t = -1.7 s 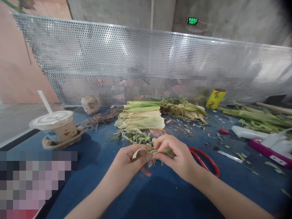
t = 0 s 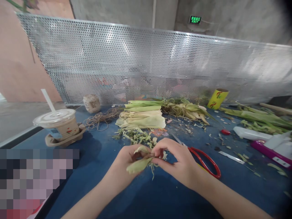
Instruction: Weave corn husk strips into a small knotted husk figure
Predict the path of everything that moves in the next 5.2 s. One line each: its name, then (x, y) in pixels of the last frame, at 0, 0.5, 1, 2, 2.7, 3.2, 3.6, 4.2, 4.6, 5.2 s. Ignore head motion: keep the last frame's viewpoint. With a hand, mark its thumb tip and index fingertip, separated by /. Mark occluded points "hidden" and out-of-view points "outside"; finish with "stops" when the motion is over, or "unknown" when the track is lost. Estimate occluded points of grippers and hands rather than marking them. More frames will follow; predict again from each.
knotted corn husk figure: (149, 158) (150, 157) (152, 157) (150, 158) (151, 157) (151, 155) (149, 155) (150, 155) (153, 152) (152, 149)
left hand: (156, 159)/(153, 163) (158, 161)/(150, 171) (155, 155)/(151, 171) (157, 158)/(158, 168) (154, 155)/(155, 165) (155, 164)/(159, 159) (153, 159)/(159, 156) (154, 159)/(159, 156) (154, 155)/(154, 153) (151, 151)/(151, 146)
right hand: (154, 161)/(153, 157) (157, 158)/(156, 157) (159, 154)/(157, 154) (162, 158)/(154, 162) (159, 158)/(153, 157) (159, 155)/(158, 158) (157, 155)/(156, 157) (158, 158)/(157, 161) (156, 155)/(156, 155) (160, 149)/(157, 144)

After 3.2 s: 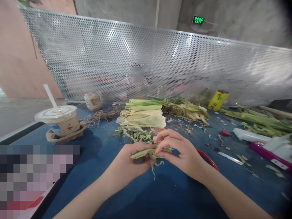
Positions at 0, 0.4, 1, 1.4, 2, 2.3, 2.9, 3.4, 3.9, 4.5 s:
knotted corn husk figure: (151, 153) (150, 153) (151, 153) (153, 150) (153, 147) (154, 147) (157, 143) (157, 146) (157, 149) (152, 149)
left hand: (155, 162)/(160, 157) (153, 157)/(159, 154) (154, 157)/(160, 154) (154, 152)/(155, 151) (152, 149)/(152, 144) (153, 150)/(155, 144) (154, 155)/(157, 144) (154, 151)/(152, 161) (153, 148)/(153, 161) (148, 144)/(146, 139)
right hand: (160, 153)/(158, 155) (157, 153)/(156, 154) (158, 156)/(157, 159) (157, 153)/(156, 152) (160, 148)/(157, 142) (159, 146)/(157, 141) (167, 135)/(169, 133) (161, 141)/(163, 141) (159, 144)/(158, 134) (153, 151)/(152, 148)

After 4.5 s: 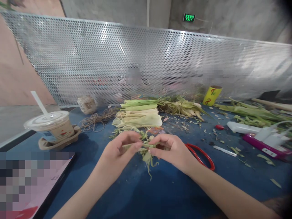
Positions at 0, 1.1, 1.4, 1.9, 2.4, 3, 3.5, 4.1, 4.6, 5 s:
knotted corn husk figure: (147, 150) (143, 153) (145, 147) (143, 147) (139, 144) (147, 145) (150, 146) (148, 148) (148, 146) (146, 150)
left hand: (142, 145)/(141, 139) (150, 152)/(133, 124) (143, 144)/(125, 121) (147, 148)/(121, 122) (141, 142)/(118, 119) (145, 144)/(136, 137) (146, 151)/(147, 153) (145, 146)/(147, 148) (134, 139)/(136, 143) (152, 149)/(149, 150)
right hand: (148, 151)/(147, 148) (152, 150)/(158, 143) (152, 145)/(151, 140) (147, 158)/(154, 156) (147, 159)/(156, 157) (147, 150)/(147, 143) (149, 148)/(150, 144) (150, 149)/(152, 150) (152, 144)/(148, 151) (149, 150)/(145, 148)

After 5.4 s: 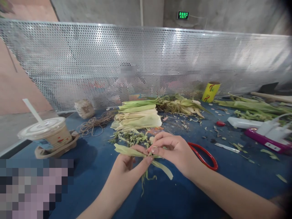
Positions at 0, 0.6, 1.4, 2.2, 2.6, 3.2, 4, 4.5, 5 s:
knotted corn husk figure: (149, 156) (149, 152) (148, 149) (151, 150) (147, 155) (142, 152) (144, 153) (143, 154) (147, 152)
left hand: (154, 155)/(152, 157) (145, 151)/(146, 148) (152, 157)/(150, 149) (145, 157)/(145, 163) (148, 159)/(145, 144) (148, 153)/(146, 151) (146, 155)/(144, 156) (144, 151)/(144, 155) (143, 150)/(146, 147)
right hand: (150, 150)/(147, 151) (151, 146)/(152, 147) (149, 152)/(150, 144) (149, 152)/(152, 150) (152, 151)/(151, 147) (151, 154)/(157, 156) (154, 160)/(163, 161) (154, 158)/(161, 161) (149, 155)/(147, 150)

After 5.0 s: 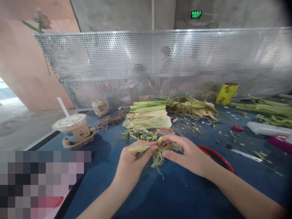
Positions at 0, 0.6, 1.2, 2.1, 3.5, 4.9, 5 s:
knotted corn husk figure: (158, 149) (161, 151) (160, 148) (159, 150) (165, 145) (160, 148) (160, 148)
left hand: (155, 146)/(158, 144) (156, 149)/(162, 146) (160, 153)/(157, 153) unknown
right hand: (161, 152)/(158, 148) (159, 152)/(164, 156) (161, 144)/(164, 153) (162, 148)/(162, 149) (168, 138)/(174, 141) (161, 144)/(162, 149) (162, 142)/(160, 150)

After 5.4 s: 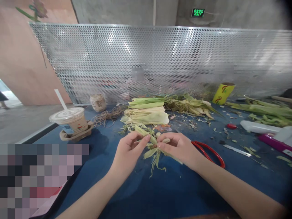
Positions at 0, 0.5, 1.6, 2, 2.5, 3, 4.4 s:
knotted corn husk figure: (154, 145) (151, 140) (154, 141) (155, 139) (154, 136) (153, 137) (154, 146)
left hand: (150, 137)/(148, 145) (143, 131)/(144, 135) (152, 137)/(152, 142) (159, 146)/(161, 141) (155, 139)/(155, 134) (155, 142)/(154, 132) (155, 141)/(155, 130)
right hand: (155, 144)/(157, 149) (156, 144)/(154, 140) (161, 143)/(164, 143) (163, 136)/(166, 137) (164, 133)/(166, 134) (163, 135)/(164, 136) (159, 151)/(153, 154)

